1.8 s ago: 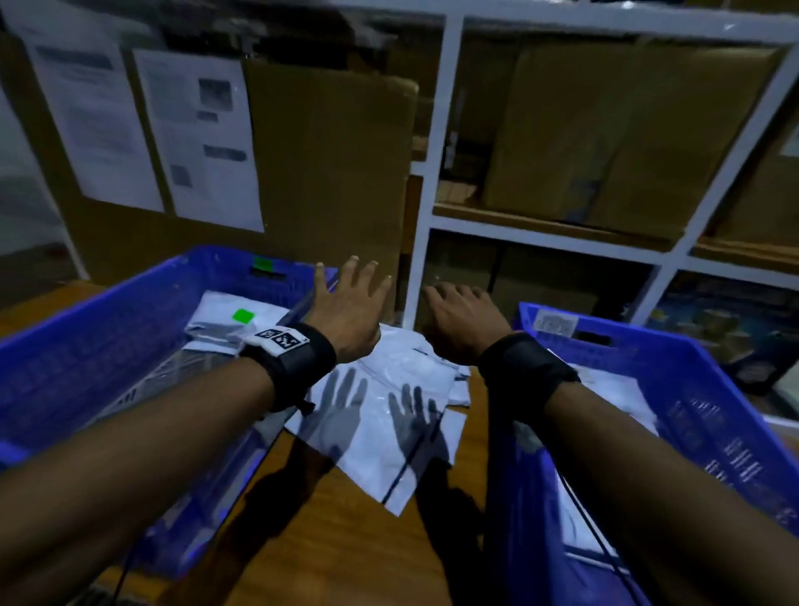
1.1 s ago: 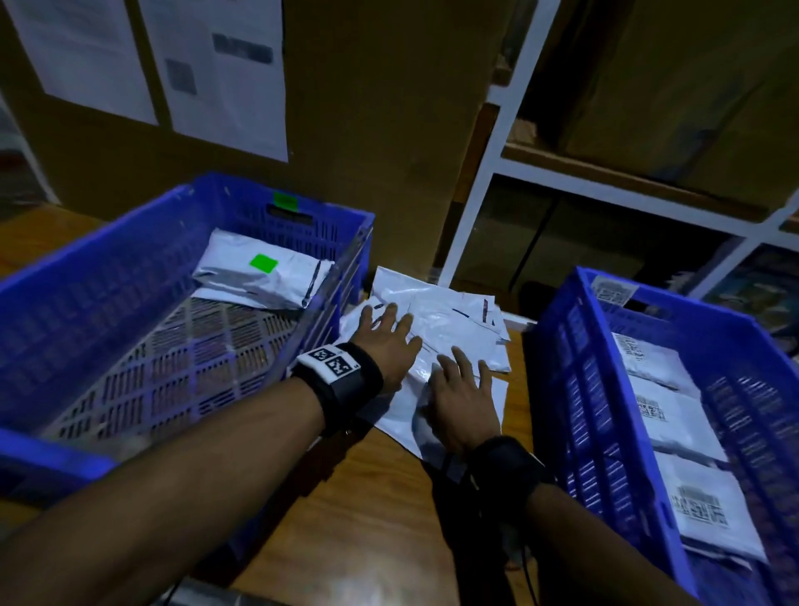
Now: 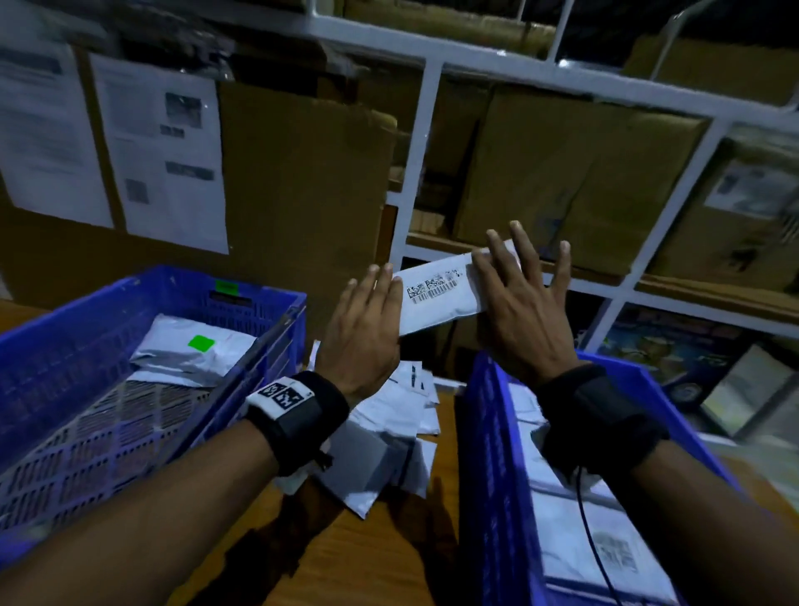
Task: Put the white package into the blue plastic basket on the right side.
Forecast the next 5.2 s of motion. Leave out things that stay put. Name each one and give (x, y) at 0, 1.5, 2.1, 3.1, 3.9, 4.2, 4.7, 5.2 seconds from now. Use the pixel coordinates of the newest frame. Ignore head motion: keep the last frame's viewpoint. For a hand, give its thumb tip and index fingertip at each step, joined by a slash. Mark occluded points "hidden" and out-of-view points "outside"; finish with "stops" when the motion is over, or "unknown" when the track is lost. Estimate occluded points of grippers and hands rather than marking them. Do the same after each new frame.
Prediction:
white package with barcode label: (443, 290) (627, 434) (627, 420) (633, 447) (605, 547) (584, 529) (575, 523) (580, 530)
left hand: (394, 333)/(392, 285) (579, 446)/(564, 401) (564, 434)/(547, 359) (567, 452)/(573, 434) (592, 567)/(577, 492) outside/(579, 522) (599, 603)/(578, 519) (598, 589)/(573, 521)
right hand: (469, 313)/(478, 260) (603, 455)/(601, 415) (632, 447)/(607, 400) (652, 413)/(619, 390) (617, 546)/(581, 485) (604, 568)/(592, 522) (600, 588)/(586, 514) (614, 599)/(599, 524)

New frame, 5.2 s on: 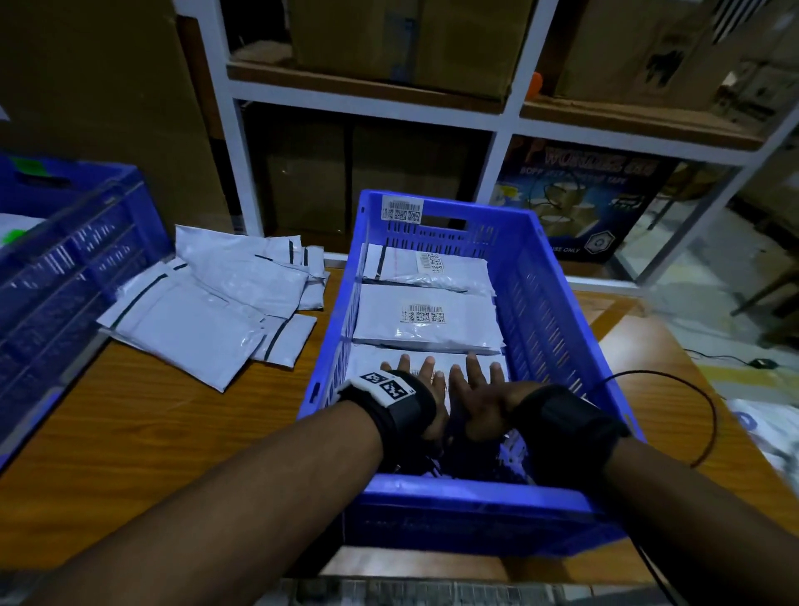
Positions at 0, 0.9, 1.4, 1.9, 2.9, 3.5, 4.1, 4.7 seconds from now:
white package with barcode label: (427, 377) (424, 384) (426, 383) (432, 384) (435, 394) stops
left hand: (442, 425)/(436, 371) (434, 445)/(440, 381) (440, 444)/(438, 374) (431, 410)/(421, 362) (440, 366)/(426, 318) (443, 363)/(429, 311) (386, 212)/(379, 134) (156, 259)/(166, 200)
right hand: (451, 430)/(458, 371) (462, 442)/(458, 382) (460, 429)/(455, 371) (463, 415)/(465, 372) (432, 345)/(448, 312) (431, 350)/(448, 312) (398, 191)/(408, 144) (161, 223)/(184, 222)

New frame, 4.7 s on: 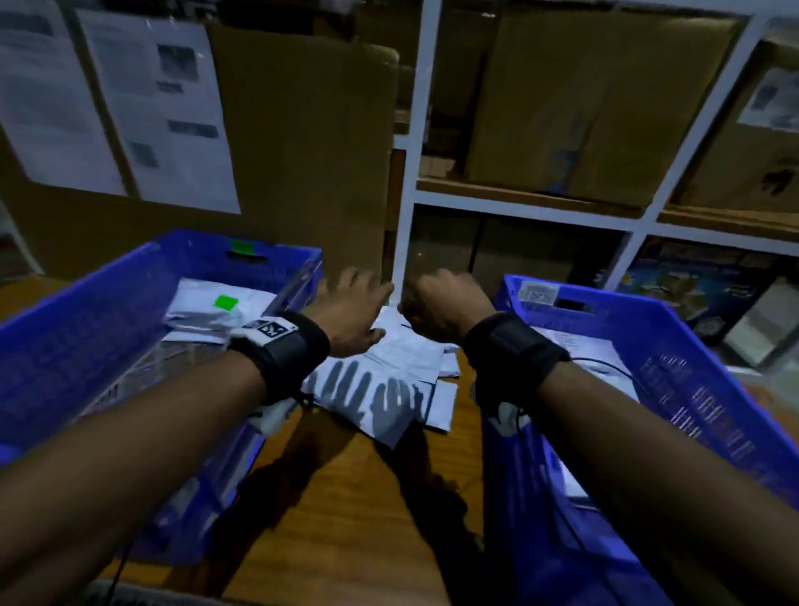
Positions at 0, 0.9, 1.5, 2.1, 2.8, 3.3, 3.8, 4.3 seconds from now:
white package with barcode label: (365, 397) (357, 380) (375, 338) (451, 257) (673, 298) (664, 309) (658, 408) (617, 455)
left hand: (385, 331)/(391, 285) (351, 395)/(353, 348) (356, 330)/(357, 280) (392, 325)/(395, 263) (713, 324)/(629, 325) (644, 328)/(600, 336) (632, 393)/(634, 348) (608, 465)/(580, 407)
right hand: (403, 304)/(416, 304) (373, 392)/(377, 372) (389, 341)/(394, 332) (483, 256)/(494, 277) (716, 352)/(677, 349) (672, 372)/(643, 337) (659, 402)/(637, 333) (624, 466)/(618, 432)

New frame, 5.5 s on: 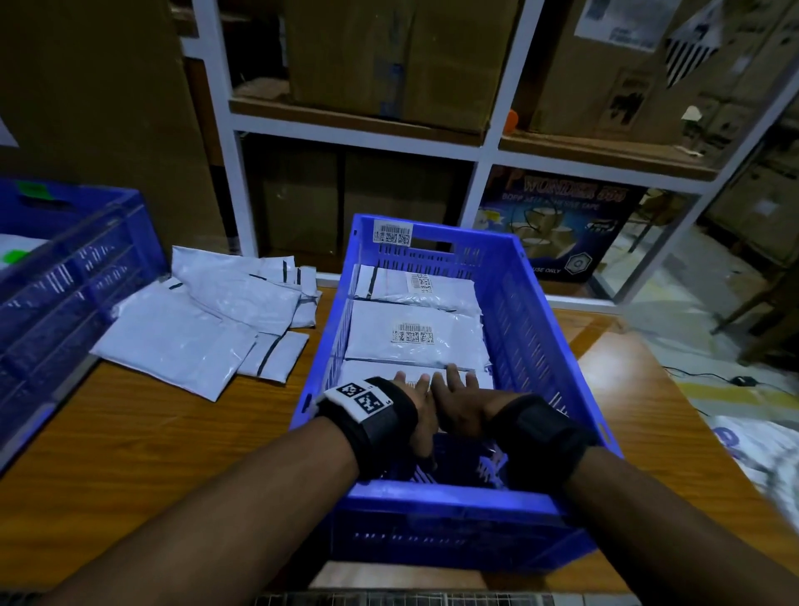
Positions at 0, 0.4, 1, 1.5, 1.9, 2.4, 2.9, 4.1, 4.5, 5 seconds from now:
white package with barcode label: (422, 385) (419, 384) (420, 392) (419, 394) (421, 397) stops
white package with barcode label: (175, 341) (175, 341) (175, 341) (175, 341) (175, 341) (175, 341) (175, 341) (154, 351) (167, 341) (163, 323)
left hand: (433, 464)/(437, 387) (433, 456)/(432, 390) (422, 455)/(421, 387) (419, 442)/(411, 396) unknown
right hand: (442, 416)/(440, 376) (437, 437)/(436, 383) (442, 441)/(433, 389) (445, 446)/(432, 391) unknown

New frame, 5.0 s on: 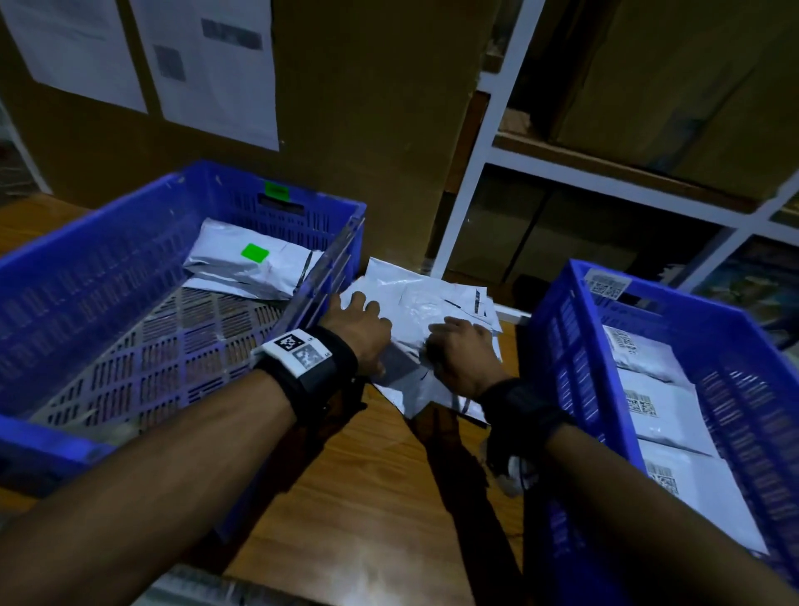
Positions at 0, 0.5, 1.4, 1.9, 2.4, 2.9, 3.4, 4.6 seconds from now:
white package with barcode label: (406, 350) (433, 304) (717, 261) outside outside (762, 452) (680, 479) (669, 472)
left hand: (381, 363)/(377, 326) (402, 295)/(401, 237) (673, 304)/(656, 237) outside (770, 375)/(748, 369) (709, 434)/(719, 391) (687, 521)/(668, 451) (699, 544)/(669, 464)
right hand: (426, 354)/(433, 361) (462, 310)/(460, 302) (733, 280)/(744, 305) outside outside (758, 451)/(729, 393) (701, 528)/(662, 452) (701, 505)/(663, 465)

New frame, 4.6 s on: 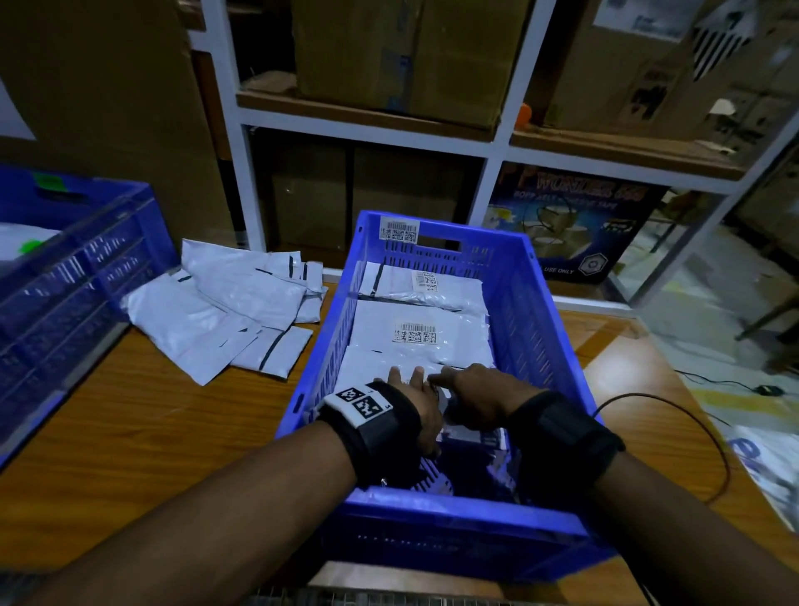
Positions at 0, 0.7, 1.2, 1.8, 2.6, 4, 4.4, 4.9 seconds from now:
white package with barcode label: (424, 387) (420, 390) (418, 393) (420, 394) (426, 394) (419, 404) stops
left hand: (435, 444)/(430, 381) (411, 408)/(411, 362) (419, 432)/(415, 374) (412, 424)/(414, 375) (417, 449)/(422, 361) (438, 399)/(416, 325) (437, 370)/(414, 307) (433, 262)/(421, 214)
right hand: (448, 411)/(426, 383) (438, 408)/(435, 367) (453, 438)/(432, 388) (447, 432)/(444, 387) (447, 418)/(457, 378) (415, 357)/(428, 327) (421, 340)/(429, 311) (435, 230)/(445, 234)

